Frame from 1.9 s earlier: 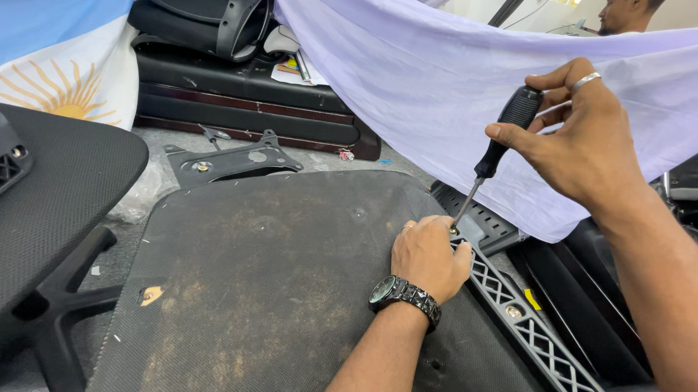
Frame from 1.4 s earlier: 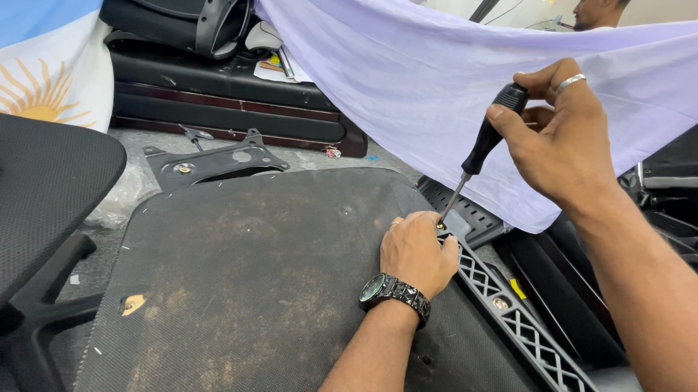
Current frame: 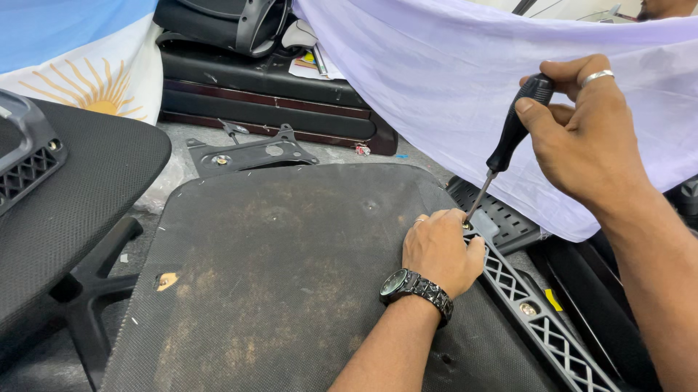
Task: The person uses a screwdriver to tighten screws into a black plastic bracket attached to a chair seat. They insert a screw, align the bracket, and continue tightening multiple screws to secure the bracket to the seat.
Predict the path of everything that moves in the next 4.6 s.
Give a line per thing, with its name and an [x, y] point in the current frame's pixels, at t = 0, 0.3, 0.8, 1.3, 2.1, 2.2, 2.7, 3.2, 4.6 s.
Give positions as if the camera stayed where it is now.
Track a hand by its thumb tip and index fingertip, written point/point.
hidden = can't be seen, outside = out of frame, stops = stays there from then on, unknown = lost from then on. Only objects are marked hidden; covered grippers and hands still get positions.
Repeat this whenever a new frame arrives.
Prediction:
right hand: [515, 102]/[550, 73] [515, 110]/[555, 78] [511, 111]/[558, 84] [514, 108]/[556, 80] [520, 112]/[565, 81] [519, 117]/[572, 89] [521, 120]/[563, 85] [520, 118]/[555, 82] [520, 111]/[569, 85]

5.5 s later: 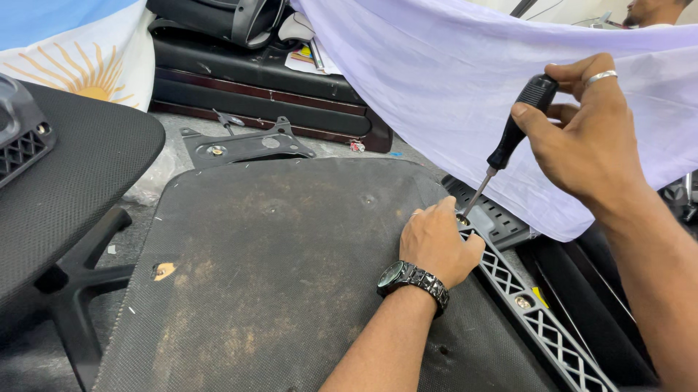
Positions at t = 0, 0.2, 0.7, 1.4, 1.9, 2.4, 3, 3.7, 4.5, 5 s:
left hand: [472, 235]/[453, 217] [473, 236]/[450, 209] [472, 237]/[446, 202] [470, 237]/[444, 199] stops
right hand: [515, 109]/[559, 78] [511, 114]/[566, 83] [519, 110]/[569, 85] [513, 111]/[563, 77] [511, 116]/[565, 79] [509, 119]/[568, 83] [500, 114]/[551, 77] [501, 114]/[556, 77] [515, 114]/[573, 86] [517, 115]/[572, 88]

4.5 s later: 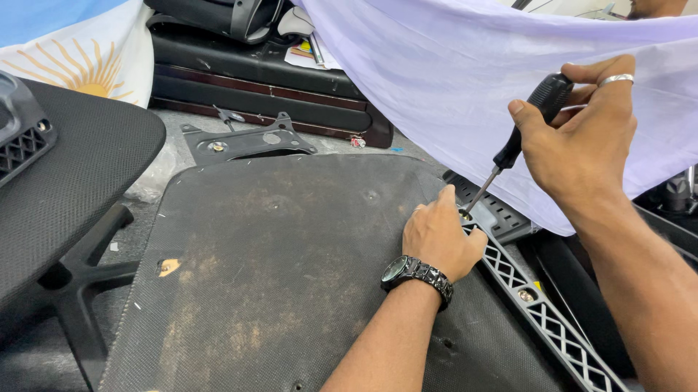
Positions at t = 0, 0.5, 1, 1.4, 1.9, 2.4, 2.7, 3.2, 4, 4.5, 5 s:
black-handled screwdriver: [514, 145] [513, 146] [514, 143] [510, 145] [506, 144] [509, 144] [505, 145] [507, 143] [572, 131] [582, 275] outside
left hand: [473, 230]/[446, 190] [474, 231]/[447, 190] [473, 229]/[445, 188] [473, 229]/[445, 190] [473, 229]/[446, 190] [473, 230]/[444, 189] [473, 229]/[445, 190] [473, 229]/[445, 189] [473, 231]/[445, 190] [514, 276]/[487, 228] [514, 269]/[490, 238]
right hand: [517, 107]/[576, 78] [519, 108]/[575, 80] [520, 108]/[579, 78] [511, 108]/[571, 79] [510, 106]/[564, 77] [519, 106]/[567, 75] [507, 104]/[562, 76] [517, 105]/[564, 73] [608, 85]/[670, 57] [520, 239]/[530, 241] [556, 333]/[568, 365]

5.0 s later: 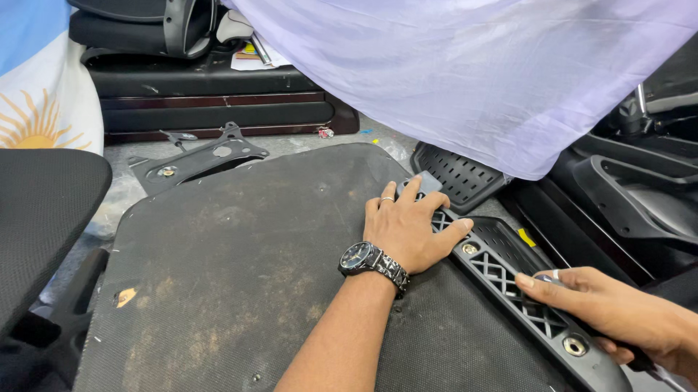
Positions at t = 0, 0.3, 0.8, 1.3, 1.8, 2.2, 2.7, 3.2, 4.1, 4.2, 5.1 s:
black-handled screwdriver: [611, 339] [610, 338] [610, 336] [610, 334] [608, 351] [610, 355] [605, 357] [596, 357] outside outside outside
black plastic lattice bracket: [472, 252] [474, 253] [481, 261] [467, 245] [466, 232] [464, 232] [459, 236] [456, 237] [456, 230] [456, 230] [467, 232]
left hand: [468, 227]/[445, 202] [512, 286]/[479, 228] outside/[514, 269] [534, 315]/[503, 256] [502, 250]/[480, 244] [497, 245]/[475, 244] [494, 243]/[474, 246] [488, 239]/[475, 245] [508, 239]/[490, 253] [507, 239]/[491, 252] [520, 243]/[502, 253]
right hand: [523, 281]/[545, 308] [536, 281]/[525, 326] [527, 283]/[503, 303] [549, 329]/[545, 287] [532, 359]/[553, 297] [534, 366]/[552, 305] [528, 365]/[548, 315] [524, 363]/[545, 314] outside outside outside

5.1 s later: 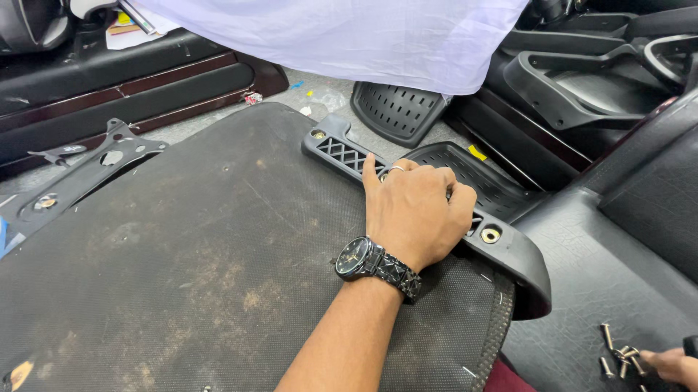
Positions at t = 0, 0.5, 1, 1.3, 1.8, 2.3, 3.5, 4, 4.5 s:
black-handled screwdriver: [691, 350] [686, 318] [674, 255] [654, 244] [577, 197] [548, 190] [528, 189] [530, 187] [535, 190]
silver screw: hidden [622, 273] [620, 164] [588, 176] [512, 215] hidden [501, 215] stops
right hand: [617, 348]/[645, 343] [616, 285]/[641, 261] [613, 177]/[656, 126] [579, 186]/[599, 150] [506, 222]/[526, 208] [502, 233]/[529, 217] [508, 231]/[514, 216] stops

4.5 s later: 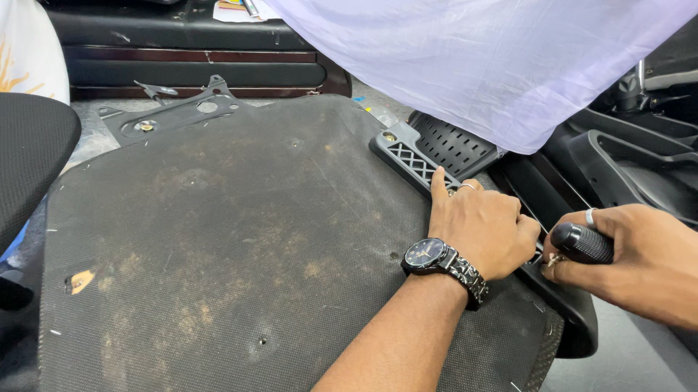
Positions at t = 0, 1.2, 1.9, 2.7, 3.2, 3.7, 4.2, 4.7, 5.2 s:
black-handled screwdriver: [585, 245] [589, 242] [691, 202] [651, 182] [645, 188] [633, 181] [641, 188] [644, 195] [649, 173]
silver screw: [551, 261] hidden [549, 268] [549, 268] [548, 269] [549, 268] [547, 269] [547, 267] [571, 272]
right hand: [549, 276]/[560, 266] [543, 269]/[576, 265] [667, 148]/[683, 106] [666, 126]/[669, 120] [651, 127]/[660, 126] [635, 145]/[641, 143] [678, 108]/[660, 119] [681, 145]/[668, 144] outside

